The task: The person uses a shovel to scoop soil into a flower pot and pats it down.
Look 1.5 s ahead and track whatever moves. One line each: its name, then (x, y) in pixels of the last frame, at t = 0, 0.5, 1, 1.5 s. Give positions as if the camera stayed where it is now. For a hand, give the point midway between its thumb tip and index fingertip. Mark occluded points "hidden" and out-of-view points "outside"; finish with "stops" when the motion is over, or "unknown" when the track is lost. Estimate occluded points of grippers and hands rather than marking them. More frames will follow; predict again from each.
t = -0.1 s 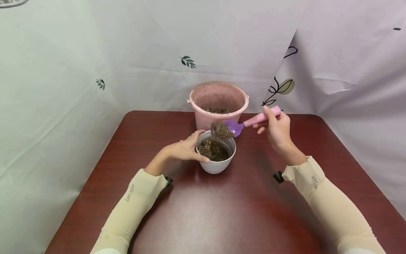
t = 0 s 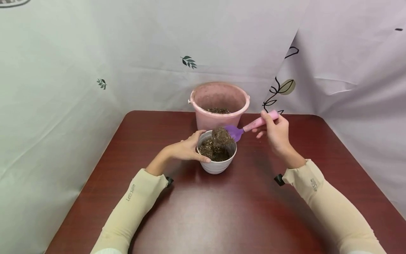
right hand: (258, 115) (255, 117) (253, 118) (247, 120)

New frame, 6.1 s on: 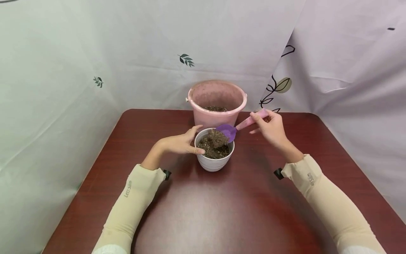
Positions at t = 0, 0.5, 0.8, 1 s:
purple shovel with pink handle: (238, 128) (242, 125) (244, 117) (244, 110)
left hand: (201, 137) (201, 141) (201, 141) (196, 127)
right hand: (250, 115) (254, 112) (260, 104) (262, 93)

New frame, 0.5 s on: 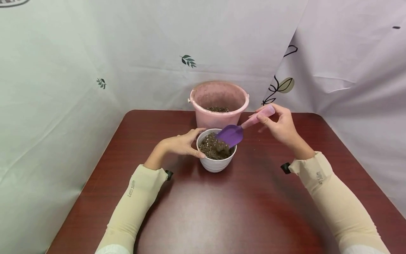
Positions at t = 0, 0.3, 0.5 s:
purple shovel with pink handle: (244, 126) (246, 118) (246, 111)
left hand: (203, 142) (203, 141) (198, 128)
right hand: (256, 113) (262, 105) (264, 94)

